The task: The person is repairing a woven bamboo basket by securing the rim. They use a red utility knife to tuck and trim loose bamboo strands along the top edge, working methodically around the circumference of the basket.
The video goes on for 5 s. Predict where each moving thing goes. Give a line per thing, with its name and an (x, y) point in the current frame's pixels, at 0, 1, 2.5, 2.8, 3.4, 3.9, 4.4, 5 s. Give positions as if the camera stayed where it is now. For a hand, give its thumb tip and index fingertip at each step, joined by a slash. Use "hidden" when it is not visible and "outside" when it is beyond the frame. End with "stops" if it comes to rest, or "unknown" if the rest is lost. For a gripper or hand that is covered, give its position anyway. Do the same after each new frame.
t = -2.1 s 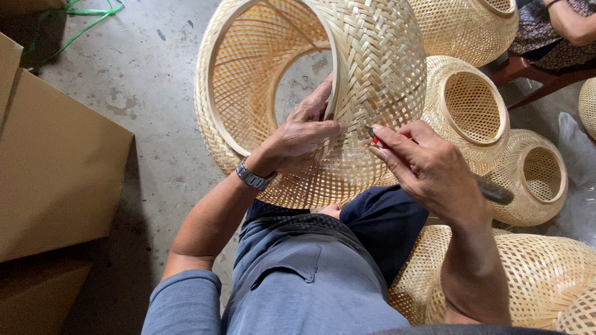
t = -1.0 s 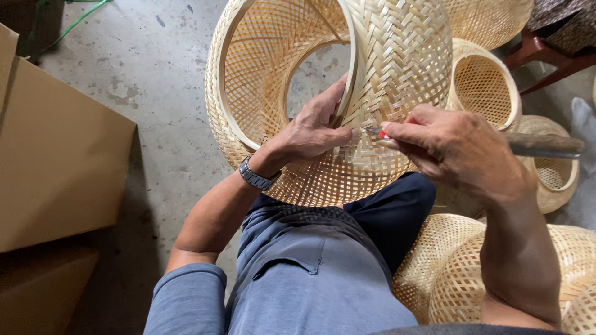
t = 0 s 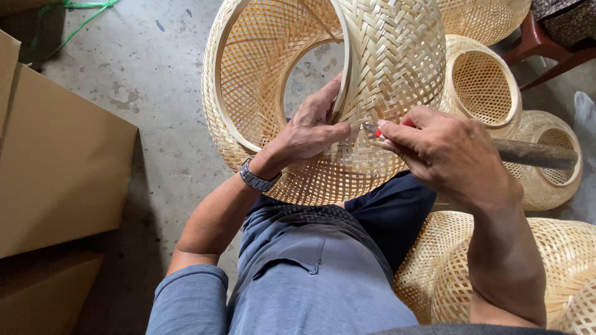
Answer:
large woven bamboo basket: (327, 84) (321, 80) (336, 72) (342, 72) (339, 78) (334, 77) (332, 77) (327, 82)
knife with red band and long dark handle: (382, 134) (430, 140) (429, 156) (430, 158) (426, 163) (423, 160) (420, 167) (455, 186)
left hand: (347, 130)/(358, 67) (348, 120)/(358, 67) (362, 126)/(363, 86) (359, 120)/(361, 101) (359, 105)/(360, 94) (360, 108)/(359, 84) (363, 116)/(358, 79) (351, 128)/(352, 87)
right hand: (387, 150)/(381, 132) (398, 131)/(404, 114) (420, 147)/(419, 124) (418, 150)/(426, 124) (413, 154)/(418, 129) (413, 152)/(411, 138) (406, 163)/(410, 147) (472, 160)/(457, 155)

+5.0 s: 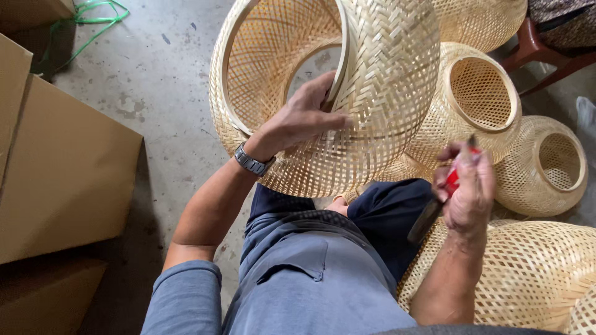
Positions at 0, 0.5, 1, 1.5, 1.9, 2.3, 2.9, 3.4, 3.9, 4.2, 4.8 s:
large woven bamboo basket: (327, 78) (324, 79) (321, 78) (322, 77) (323, 78) (322, 78) (317, 73) (314, 71) stops
knife with red band and long dark handle: (453, 178) (396, 134) (376, 124) (378, 119) (378, 125) (373, 124) (371, 114) (386, 129) (387, 124) (369, 128) (458, 107)
left hand: (350, 121)/(351, 83) (353, 125)/(353, 85) (353, 124)/(359, 78) (353, 128)/(361, 81) (352, 130)/(359, 82) (354, 130)/(359, 79) (347, 106)/(352, 83) (342, 106)/(351, 87) (344, 105)/(350, 87) (341, 108)/(349, 81) (340, 114)/(344, 110)
right hand: (469, 152)/(455, 148) (387, 142)/(398, 122) (374, 136)/(381, 122) (378, 129)/(395, 126) (375, 136)/(395, 133) (378, 130)/(396, 131) (373, 118)/(382, 106) (379, 133)/(384, 103) (365, 138)/(357, 108) (363, 138)/(363, 110) (428, 103)/(465, 56)

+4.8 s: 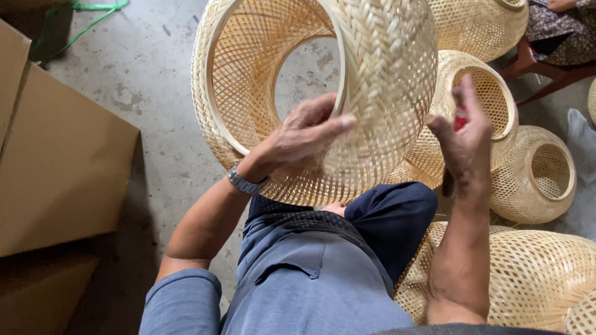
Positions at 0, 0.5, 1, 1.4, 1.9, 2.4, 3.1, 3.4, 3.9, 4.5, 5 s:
large woven bamboo basket: (317, 82) (324, 74) (332, 77) (328, 82) (323, 79) (318, 78) (322, 80) stops
knife with red band and long dark handle: (460, 122) (422, 156) (412, 166) (393, 205) (388, 174) (380, 126) (378, 125) (375, 123) (381, 130) (376, 128) (372, 122)
left hand: (344, 124)/(347, 120) (349, 114)/(350, 107) (352, 110)/(356, 90) (355, 106)/(359, 81) (348, 104)/(353, 68) (349, 115)/(352, 78) (348, 122)/(353, 82) (348, 125)/(354, 83) (347, 120)/(355, 103) (348, 124)/(355, 107) (346, 119)/(349, 109)
right hand: (432, 118)/(468, 72) (389, 154)/(427, 109) (380, 161)/(416, 123) (407, 178)/(393, 175) (403, 150)/(409, 132) (377, 137)/(384, 120) (379, 142)/(388, 127) (379, 134)/(400, 131) (378, 142)/(390, 126) (375, 143)/(390, 129) (387, 123)/(398, 126)

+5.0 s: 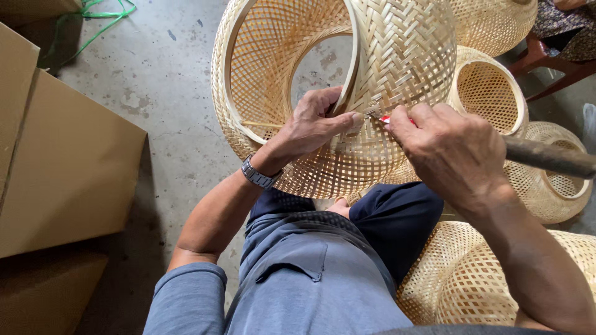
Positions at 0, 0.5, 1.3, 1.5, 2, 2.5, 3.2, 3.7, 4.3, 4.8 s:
large woven bamboo basket: (335, 78) (334, 80) (315, 67) (317, 66) (314, 67) (321, 69) (320, 73) stops
knife with red band and long dark handle: (387, 120) (397, 134) (398, 143) (396, 141) (398, 137) (396, 131) (392, 121) (390, 116) (386, 115) (380, 113)
left hand: (360, 117)/(363, 106) (359, 123)/(359, 109) (357, 106)/(361, 89) (357, 105)/(358, 90) (354, 106)/(362, 76) (355, 106)/(362, 81) (357, 117)/(361, 95) (360, 118)/(364, 97) (356, 119)/(360, 96) (355, 111)/(359, 85)
right hand: (404, 121)/(416, 124) (396, 146)/(416, 139) (371, 144)/(379, 116) (365, 139)/(375, 111) (367, 140)/(373, 113) (415, 123)/(410, 113) (390, 137)/(409, 121) (418, 118)/(416, 110) (411, 116)/(395, 100) (395, 118)/(395, 100)

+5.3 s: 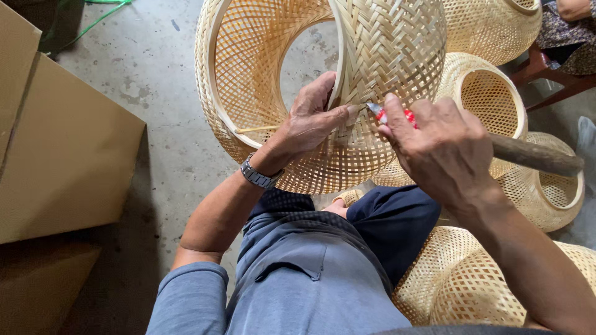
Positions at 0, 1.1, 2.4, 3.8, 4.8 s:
large woven bamboo basket: (322, 73) (330, 77) (328, 77) (338, 62) (342, 72)
knife with red band and long dark handle: (387, 116) (467, 100) (390, 129) (433, 143) (446, 135)
left hand: (355, 109)/(360, 86) (361, 118)/(354, 95) (364, 130)/(357, 105) (358, 102)/(365, 89) (354, 84)/(364, 68)
right hand: (383, 130)/(393, 100) (471, 112)/(459, 96) (403, 129)/(414, 129) (405, 139)/(423, 112) (424, 134)/(439, 100)

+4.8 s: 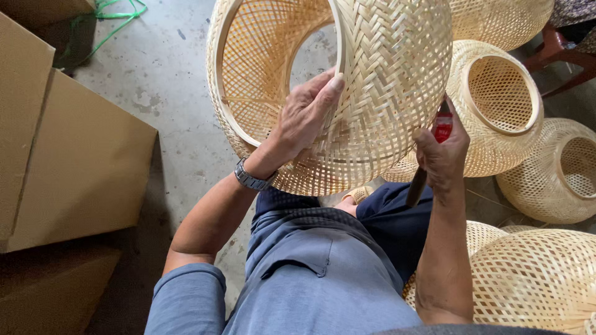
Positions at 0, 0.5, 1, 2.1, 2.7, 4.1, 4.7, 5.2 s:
large woven bamboo basket: (331, 73) (327, 68) (335, 74) (320, 72) (322, 76) (315, 74) (326, 83) (327, 89)
knife with red band and long dark handle: (441, 130) (462, 119) (440, 136) (454, 116) (385, 130) (404, 123) (387, 113) (383, 116)
left hand: (340, 84)/(351, 68) (358, 111)/(346, 97) (311, 18)/(344, 33) (346, 93)/(349, 48) (351, 109)/(352, 57) (342, 104)/(336, 55) (344, 114)/(351, 60) (345, 115)/(355, 64)
right hand: (416, 131)/(434, 94) (444, 116)/(458, 89) (405, 142)/(436, 104) (455, 123)/(462, 99) (369, 138)/(390, 83) (385, 128)/(406, 81) (372, 123)/(361, 101) (367, 125)/(357, 106)

